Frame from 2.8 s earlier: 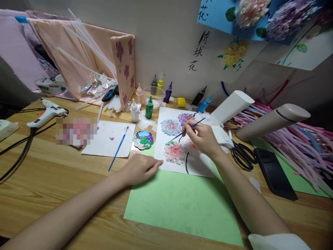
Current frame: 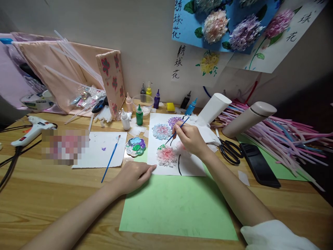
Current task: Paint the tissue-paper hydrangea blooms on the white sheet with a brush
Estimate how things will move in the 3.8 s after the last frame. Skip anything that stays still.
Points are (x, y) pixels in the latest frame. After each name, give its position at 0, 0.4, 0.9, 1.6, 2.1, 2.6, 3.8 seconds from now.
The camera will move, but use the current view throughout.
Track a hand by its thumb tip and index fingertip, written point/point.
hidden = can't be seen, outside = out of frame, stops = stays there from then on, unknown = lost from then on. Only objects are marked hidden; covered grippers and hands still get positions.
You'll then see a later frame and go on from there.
thin blue paintbrush: (177, 131) (176, 131) (175, 132) (155, 143) (194, 147) (193, 152) (193, 152)
left hand: (153, 169)/(154, 172) (153, 169)/(155, 171) (153, 168)/(153, 173) (152, 170)/(148, 177) (153, 168)/(151, 175) (152, 168)/(156, 170) (152, 168)/(156, 170)
right hand: (174, 126)/(173, 137) (175, 126)/(174, 137) (173, 126)/(173, 137) (151, 144)/(146, 146) (197, 148)/(192, 148) (195, 152)/(188, 153) (195, 152)/(188, 153)

